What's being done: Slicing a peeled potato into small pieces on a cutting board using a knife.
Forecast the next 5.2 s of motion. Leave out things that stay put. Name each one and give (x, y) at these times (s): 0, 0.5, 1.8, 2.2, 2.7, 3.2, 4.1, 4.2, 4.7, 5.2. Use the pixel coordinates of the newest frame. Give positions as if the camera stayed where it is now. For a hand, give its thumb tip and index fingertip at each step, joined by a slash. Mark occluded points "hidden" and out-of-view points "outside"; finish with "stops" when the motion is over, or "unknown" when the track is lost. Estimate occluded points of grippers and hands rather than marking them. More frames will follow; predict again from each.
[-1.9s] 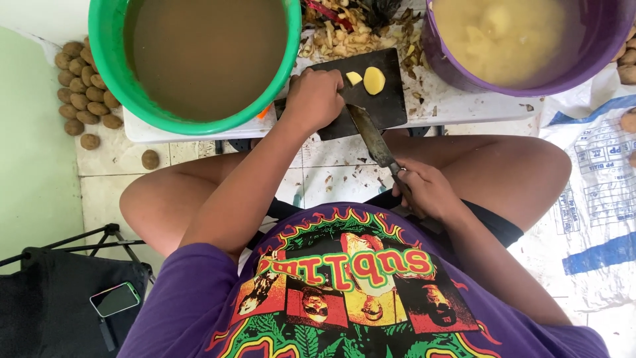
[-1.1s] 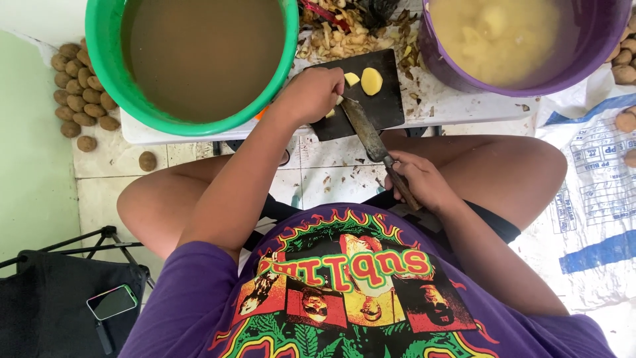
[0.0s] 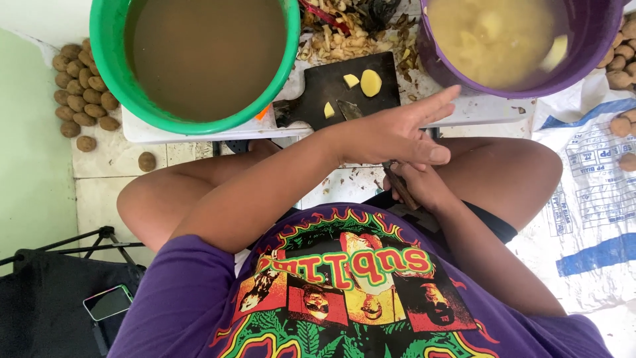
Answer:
kitchen knife: (388, 166) (374, 149) (359, 148) (359, 152) (367, 144) (372, 141) (382, 166) (375, 152) (363, 148) (363, 149)
left hand: (441, 163)/(459, 93) (343, 117)/(350, 106) (328, 117)/(328, 117) (330, 116)/(329, 117) (329, 116)/(329, 115) (332, 107)/(332, 114) (387, 155)/(401, 111) (362, 127)/(368, 111) (327, 120)/(332, 116) (327, 119)/(331, 116)
right hand: (392, 168)/(384, 183) (390, 169)/(379, 157) (371, 182)/(373, 159) (371, 185)/(373, 162) (384, 183)/(382, 156) (389, 180)/(387, 154) (381, 180)/(387, 163) (379, 178)/(382, 152) (373, 179)/(375, 155) (374, 182)/(377, 158)

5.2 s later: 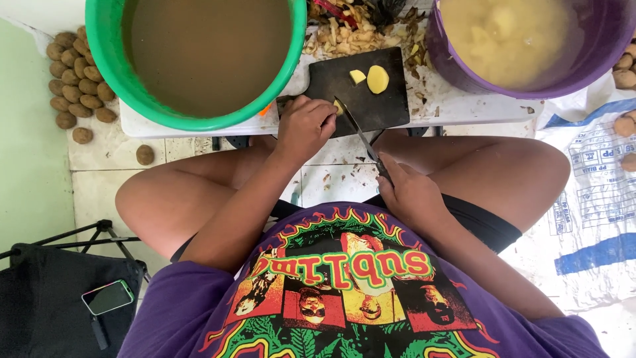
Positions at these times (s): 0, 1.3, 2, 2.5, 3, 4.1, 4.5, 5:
kitchen knife: (369, 146) (364, 149) (383, 152) (381, 151) (383, 148) (375, 152) (373, 151) (376, 146)
small potato cube: hidden (343, 105) (346, 104) (344, 103) (353, 92) hidden hidden hidden
left hand: (332, 114)/(336, 111) (331, 113)/(333, 113) (338, 109)/(337, 100) (342, 112)/(340, 103) (347, 95)/(349, 93) (327, 118)/(323, 101) (334, 118)/(335, 108) (343, 110)/(343, 98)
right hand: (380, 180)/(382, 155) (372, 181)/(376, 157) (397, 182)/(389, 165) (400, 172)/(387, 161) (404, 169)/(391, 156) (392, 174)/(380, 158) (388, 175)/(379, 159) (388, 169)/(386, 151)

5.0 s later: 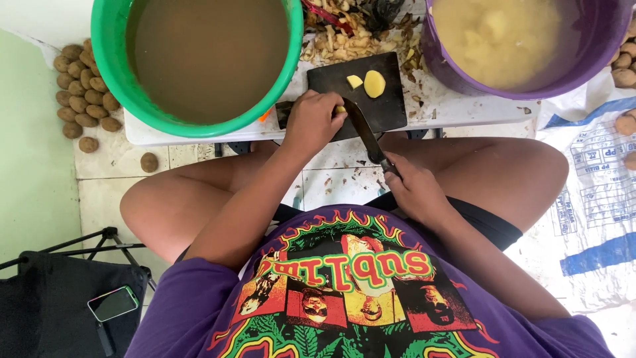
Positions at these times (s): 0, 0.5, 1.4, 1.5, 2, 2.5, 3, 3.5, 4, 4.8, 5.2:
left hand: (341, 114)/(340, 102) (337, 116)/(336, 110) (338, 116)/(337, 109) (338, 115)/(337, 109) (338, 114)/(338, 109) (338, 112)/(341, 102) (340, 109)/(336, 114) (353, 99)/(357, 101) (433, 99)/(430, 50) (339, 115)/(339, 113) (337, 116)/(338, 111)
right hand: (386, 171)/(384, 153) (384, 177)/(386, 153) stops

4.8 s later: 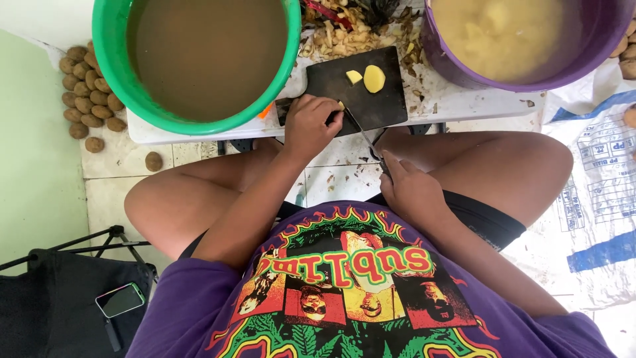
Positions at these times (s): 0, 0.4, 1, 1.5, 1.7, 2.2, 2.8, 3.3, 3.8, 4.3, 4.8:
kitchen knife: (370, 144) (370, 144) (368, 144) (367, 144) (367, 145) (369, 147) (384, 158) (380, 155) (380, 151) (382, 155) (379, 150)
left hand: (338, 112)/(339, 110) (337, 113)/(338, 108) (335, 114)/(338, 108) (337, 112)/(339, 109) (340, 115)/(339, 106) (343, 108)/(342, 109) (340, 111)/(347, 100) (344, 113)/(343, 108) (343, 102)/(344, 96) (399, 112)/(409, 37) (340, 103)/(342, 90)
right hand: (384, 179)/(385, 154) (384, 178)/(387, 152) (383, 179)/(384, 156) (382, 180)/(383, 158) (381, 182)/(383, 159) (382, 181)/(384, 158) (398, 183)/(391, 176) (401, 175)/(382, 167) (398, 173)/(385, 163) stops

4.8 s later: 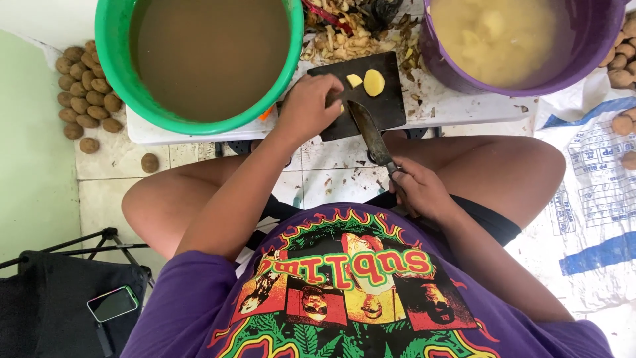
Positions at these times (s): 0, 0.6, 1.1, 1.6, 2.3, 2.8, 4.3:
kitchen knife: (379, 151) (369, 148) (365, 144) (360, 138) (361, 135) (360, 135) (371, 150)
left hand: (341, 104)/(342, 91) (335, 114)/(337, 106) (340, 116)/(342, 107) (335, 115)/(335, 99) (337, 112)/(338, 107) (335, 112)/(336, 108) (332, 116)/(350, 101)
right hand: (392, 174)/(383, 161) (378, 170)/(377, 154) (374, 165)/(375, 150) (370, 166)/(373, 148) (371, 165)/(373, 145) (370, 164)/(372, 145) (386, 186)/(389, 165)

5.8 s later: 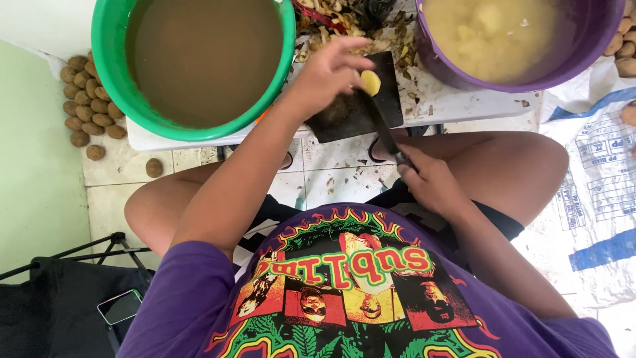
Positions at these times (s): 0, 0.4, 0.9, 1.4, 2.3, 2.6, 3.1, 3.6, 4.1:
kitchen knife: (386, 135) (401, 119) (380, 125) (371, 131) (361, 134) (359, 134) (365, 144) stops
peeled potato wedge: hidden (350, 82) (331, 98) (333, 113) (339, 108) stops
left hand: (357, 79)/(369, 44) (351, 90)/(352, 64) (335, 105)/(330, 93) (338, 123)/(333, 111) (336, 112)/(336, 106) (336, 114)/(336, 106) (335, 111)/(337, 106) (337, 113)/(342, 96) (335, 113)/(335, 107)
right hand: (404, 167)/(392, 145) (412, 152)/(404, 131) (390, 159)/(392, 137) (382, 165)/(385, 143) (370, 165)/(374, 145) (370, 168)/(374, 146) (376, 179)/(378, 159) (380, 183)/(383, 162) (379, 178)/(382, 157)

